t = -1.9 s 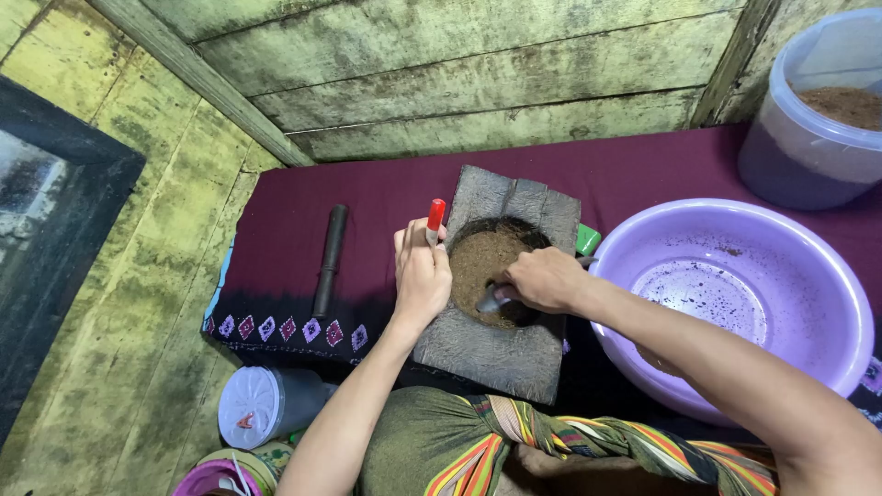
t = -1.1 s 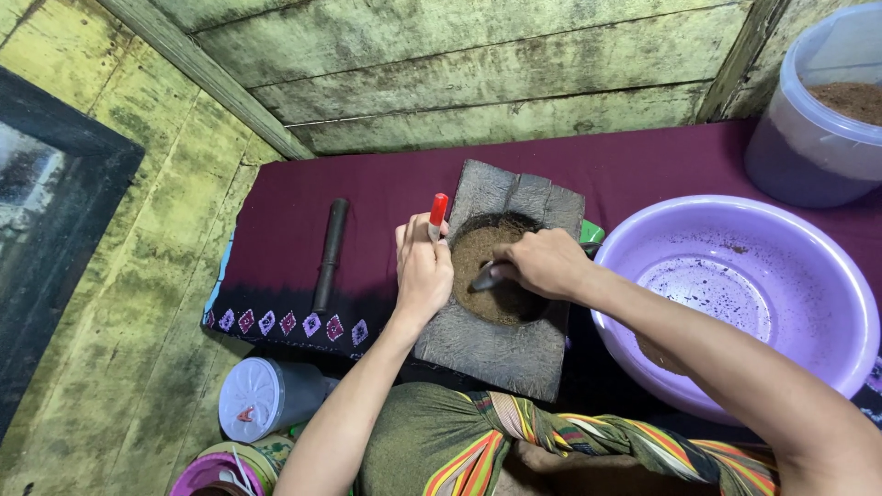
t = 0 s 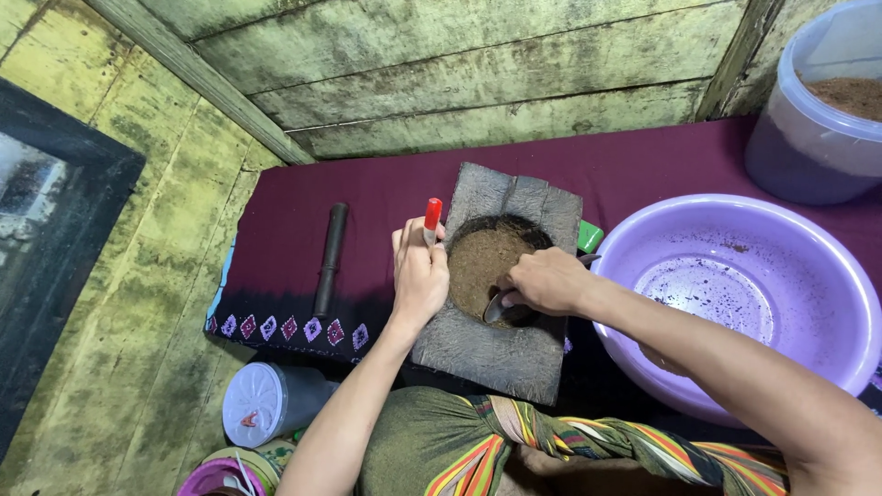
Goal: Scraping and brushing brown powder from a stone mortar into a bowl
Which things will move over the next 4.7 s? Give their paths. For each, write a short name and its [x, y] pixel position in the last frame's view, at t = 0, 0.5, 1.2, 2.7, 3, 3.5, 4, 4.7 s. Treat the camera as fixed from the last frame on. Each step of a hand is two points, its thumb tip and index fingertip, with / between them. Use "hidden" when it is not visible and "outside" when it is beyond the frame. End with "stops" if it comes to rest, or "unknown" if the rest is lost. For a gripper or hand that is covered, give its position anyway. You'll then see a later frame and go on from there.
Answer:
metal spoon: [504, 299] [485, 252] [503, 302] [502, 300] [494, 257] [482, 258] [499, 292] [480, 263]
right hand: [507, 300]/[515, 296] [488, 257]/[494, 260] [506, 298]/[523, 298] [511, 289]/[519, 291] [505, 256]/[507, 251] [483, 265]/[486, 262] [504, 289]/[518, 289] [484, 269]/[489, 266]

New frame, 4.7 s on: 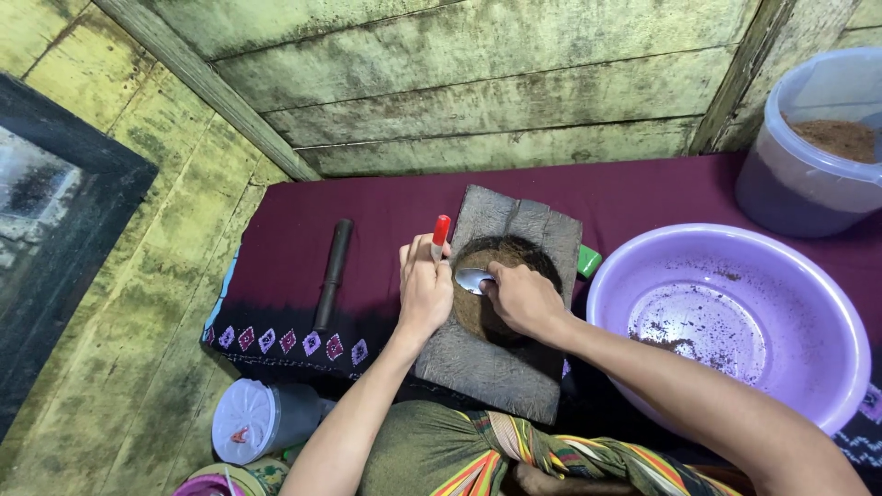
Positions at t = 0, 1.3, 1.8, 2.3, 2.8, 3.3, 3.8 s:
metal spoon: [482, 281] [479, 291] [485, 287] [481, 293] [482, 284] [485, 306] [493, 276]
right hand: [487, 287]/[491, 285] [486, 297]/[489, 292] [493, 289]/[493, 286] [489, 296]/[491, 292] [490, 288]/[492, 283] [492, 305]/[495, 303] [497, 280]/[501, 277]

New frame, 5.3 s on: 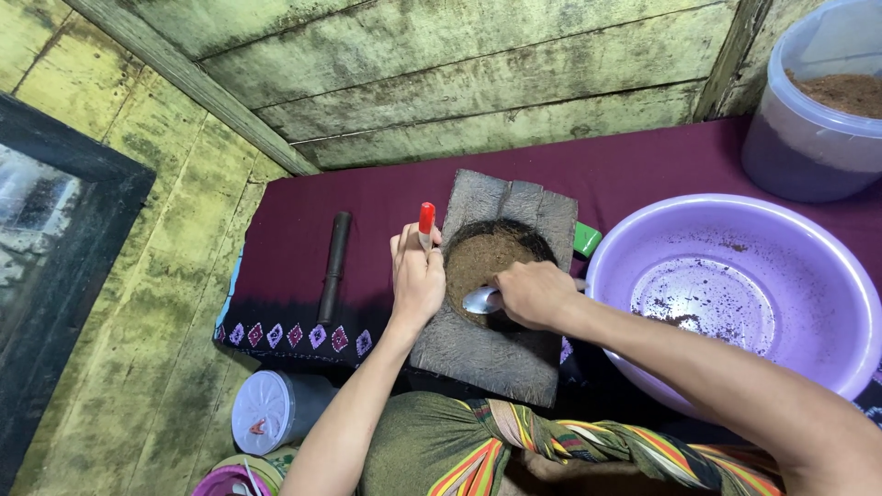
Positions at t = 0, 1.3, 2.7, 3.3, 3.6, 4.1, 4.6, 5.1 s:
metal spoon: [492, 299] [495, 299] [494, 301] [479, 251] [493, 301] [533, 259] [556, 275] [570, 266]
right hand: [500, 296]/[510, 301] [500, 293]/[504, 291] [497, 297]/[516, 289] [488, 253]/[491, 250] [498, 296]/[504, 293] [530, 254]/[523, 244] [566, 275]/[569, 278] [565, 265]/[568, 260]

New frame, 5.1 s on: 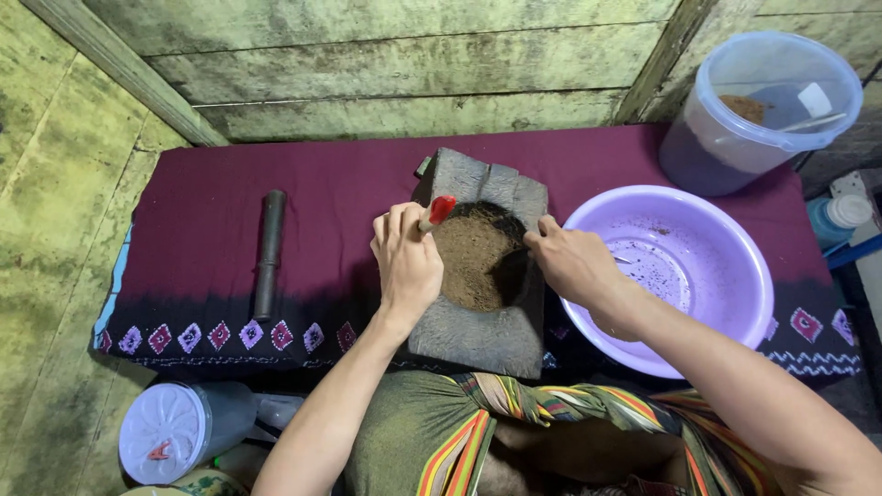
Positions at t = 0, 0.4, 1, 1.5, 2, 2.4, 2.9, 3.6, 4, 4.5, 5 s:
metal spoon: [544, 251] [528, 257] [516, 281] [513, 288] [500, 294] [502, 280] [508, 273] [516, 264] [588, 250] [638, 244] [514, 250]
paintbrush with red-tipped handle: [427, 222] [427, 225] [451, 231] [460, 235] [463, 237] [458, 245] [524, 284] [510, 258] [505, 251] [470, 240] [447, 234]
left hand: [425, 236]/[431, 227] [424, 236]/[433, 232] [440, 251]/[449, 238] [447, 251]/[459, 239] [449, 252]/[461, 241] [463, 262]/[460, 227] [526, 302]/[528, 270] [522, 258]/[522, 245] [512, 248]/[507, 230] [461, 227]/[458, 219] [441, 226]/[437, 218]
right hand: [540, 250]/[541, 246] [526, 252]/[519, 254] [538, 281]/[545, 281] [526, 280]/[533, 278] [503, 301]/[520, 306] [509, 277]/[515, 288] [513, 277]/[513, 276] [513, 272]/[525, 276] [595, 253]/[601, 264] [646, 244]/[642, 238] [522, 284]/[511, 271]

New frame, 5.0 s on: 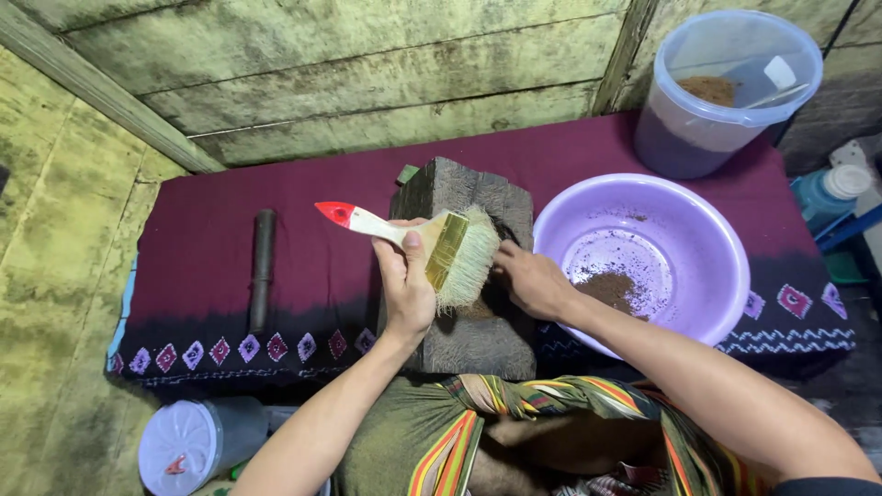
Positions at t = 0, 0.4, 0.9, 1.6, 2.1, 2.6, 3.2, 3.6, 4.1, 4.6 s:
metal spoon: [504, 248] [509, 229] [512, 278] [525, 260] [534, 247] [622, 231] [629, 235] [628, 247] [631, 246] [625, 233]
paintbrush with red-tipped handle: [423, 241] [424, 233] [440, 236] [471, 244] [513, 263] [521, 278] [462, 239] [450, 237] [458, 269] [455, 236]
left hand: [415, 234]/[414, 226] [420, 225]/[414, 217] [435, 227]/[430, 217] [479, 240]/[473, 220] [518, 286]/[503, 259] [523, 291]/[511, 270] [474, 235]/[447, 229] [467, 232]/[441, 222] [465, 270]/[458, 245] [463, 240]/[446, 219]
right hand: [515, 282]/[503, 270] [533, 247]/[520, 241] [525, 272]/[531, 281] [506, 295]/[515, 287] [540, 246]/[547, 259] [629, 235]/[632, 242] [649, 225]/[642, 236] [649, 226]/[650, 231] [654, 227]/[656, 231] [648, 231]/[641, 232]

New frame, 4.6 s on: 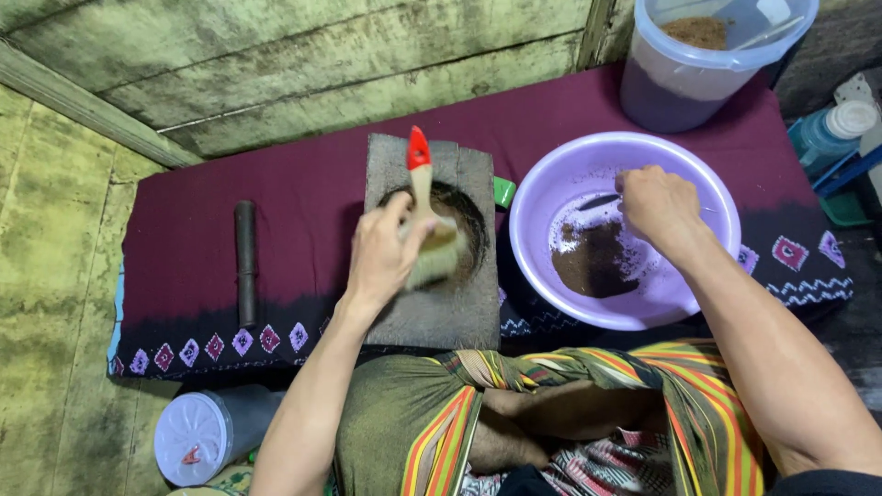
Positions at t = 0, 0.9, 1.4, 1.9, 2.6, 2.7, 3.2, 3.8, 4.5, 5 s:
metal spoon: [609, 200] [651, 227] [566, 204] [524, 193] [483, 222] [479, 220] [465, 210] [509, 234] [483, 210] [474, 207]
paintbrush with red-tipped handle: [429, 220] [497, 225] [418, 222] [406, 208] [382, 224] [377, 218] [394, 230] [400, 223] stops
left hand: [436, 224]/[418, 203] [510, 221]/[512, 212] [427, 213]/[425, 205] [417, 186]/[407, 186] [409, 228]/[391, 210] [391, 222]/[370, 213] [387, 237]/[392, 219] stops
right hand: [633, 196]/[627, 197] [665, 231]/[662, 229] [573, 214]/[579, 211] [525, 206]/[523, 194] [502, 234]/[491, 226] [494, 226]/[491, 221] [482, 207]/[475, 195] [502, 244]/[491, 219] [486, 218]/[460, 197] [474, 221]/[473, 212]

